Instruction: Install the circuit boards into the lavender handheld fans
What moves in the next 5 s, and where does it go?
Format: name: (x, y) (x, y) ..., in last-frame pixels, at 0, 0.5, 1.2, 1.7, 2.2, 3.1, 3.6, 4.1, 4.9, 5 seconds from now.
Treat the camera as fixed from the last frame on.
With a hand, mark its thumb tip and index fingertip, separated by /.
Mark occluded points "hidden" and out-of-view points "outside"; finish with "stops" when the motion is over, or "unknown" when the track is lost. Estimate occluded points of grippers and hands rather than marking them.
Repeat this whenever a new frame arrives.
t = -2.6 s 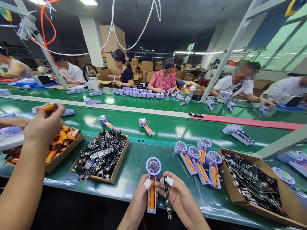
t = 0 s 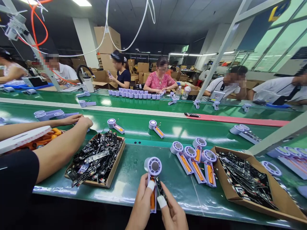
lavender handheld fan: (153, 179) (153, 175) (148, 175) (148, 173) (152, 169) (149, 168) stops
black circuit board strip: (161, 192) (158, 199) (151, 184) (149, 183) (155, 192) (153, 175) stops
lavender handheld fan: (181, 157) (181, 157) (181, 157) (181, 157) (181, 157) (180, 159) (180, 173) (176, 168) (171, 184) (172, 184)
black circuit board strip: hidden hidden hidden hidden hidden (119, 137) (117, 139) (129, 155) (156, 191) (161, 190)
left hand: (152, 180)/(153, 173) (155, 180)/(151, 172) (149, 178)/(148, 172) (151, 175)/(153, 173) (123, 135)/(119, 133) (121, 135)/(118, 133) (118, 131)/(115, 131) unknown
right hand: (159, 198)/(158, 183) (156, 210)/(156, 182) (151, 194)/(153, 176) (153, 192)/(153, 177) (163, 186)/(158, 174) (182, 168)/(181, 162) (183, 185)/(181, 175) (180, 175)/(177, 171) (176, 183)/(174, 189) (176, 183)/(173, 189)

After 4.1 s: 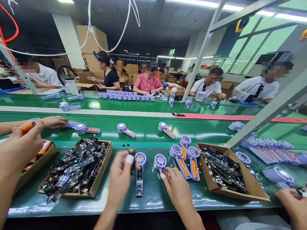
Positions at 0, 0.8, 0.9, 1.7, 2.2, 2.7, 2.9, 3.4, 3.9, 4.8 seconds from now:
lavender handheld fan: (163, 169) (158, 185) (158, 185) (154, 184) (152, 183) (153, 182) (152, 183) (153, 185) (152, 187) (151, 191)
black circuit board strip: (115, 160) (143, 194) (148, 192) (141, 189) (140, 189) (139, 189) (139, 191) (141, 194) (140, 192) (137, 194)
right hand: (167, 175)/(164, 171) (161, 183)/(160, 190) (162, 184)/(160, 190) (156, 194)/(148, 188) (154, 191)/(147, 190) (151, 192)/(145, 191) (151, 191)/(146, 193) (151, 191)/(146, 196) (151, 191)/(145, 195) (164, 182)/(160, 179)

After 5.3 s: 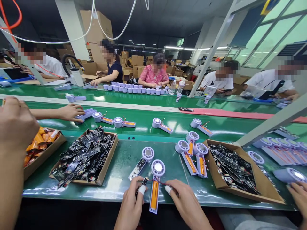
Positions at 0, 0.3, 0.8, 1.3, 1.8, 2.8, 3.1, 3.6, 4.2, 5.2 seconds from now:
left hand: (142, 186)/(145, 180) (144, 186)/(147, 180) (144, 187)/(150, 187) (146, 185)/(147, 175) (149, 191)/(153, 182) (140, 194)/(147, 177) (141, 194)/(150, 178) (138, 196)/(154, 182) (145, 189)/(151, 181) (146, 189)/(153, 182)
right hand: (170, 188)/(163, 186) (167, 175)/(161, 172) (156, 183)/(149, 183) (158, 181)/(151, 182) (156, 182)/(151, 185) (167, 187)/(156, 181) (170, 188)/(159, 183) (160, 181)/(156, 184) (157, 182)/(155, 187) (154, 180)/(150, 183)

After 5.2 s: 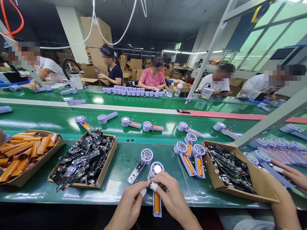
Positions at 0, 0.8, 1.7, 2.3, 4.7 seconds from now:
lavender handheld fan: (156, 186) (156, 185) (156, 176) stops
black circuit board strip: (148, 187) (170, 208) (172, 197) (165, 203) (157, 193)
left hand: (145, 192)/(151, 184) (160, 184)/(161, 180) (156, 180)/(156, 171) (156, 182)/(157, 177) (155, 176)/(155, 173)
right hand: (153, 182)/(148, 185) (163, 187)/(161, 182) (165, 185)/(167, 174) (164, 210)/(160, 206) (161, 201)/(162, 187)

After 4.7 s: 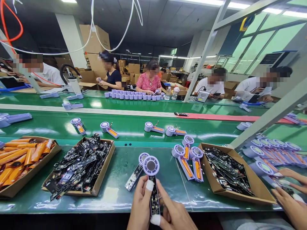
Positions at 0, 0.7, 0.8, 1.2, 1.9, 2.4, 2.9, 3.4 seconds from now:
black circuit board strip: (134, 178) (139, 174) (138, 174) (137, 180) stops
lavender handheld fan: (153, 182) (161, 170) stops
black circuit board strip: (154, 199) (163, 176) stops
left hand: (152, 181)/(153, 178) (137, 184)/(139, 172) (136, 187)/(138, 174) (137, 190)/(139, 177) (137, 187)/(140, 173) stops
right hand: (159, 208)/(160, 193) (169, 185)/(166, 171) (167, 188)/(164, 172) (169, 192)/(163, 177) (169, 191)/(161, 172) stops

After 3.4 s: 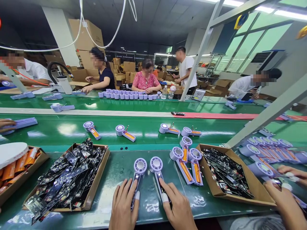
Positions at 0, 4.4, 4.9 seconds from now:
lavender handheld fan: (92, 130) hidden (133, 199)
lavender handheld fan: (125, 133) hidden (152, 175)
black circuit board strip: hidden (65, 139) (126, 191)
left hand: (134, 196)/(138, 180) (69, 135)/(73, 130) (134, 185)/(133, 180)

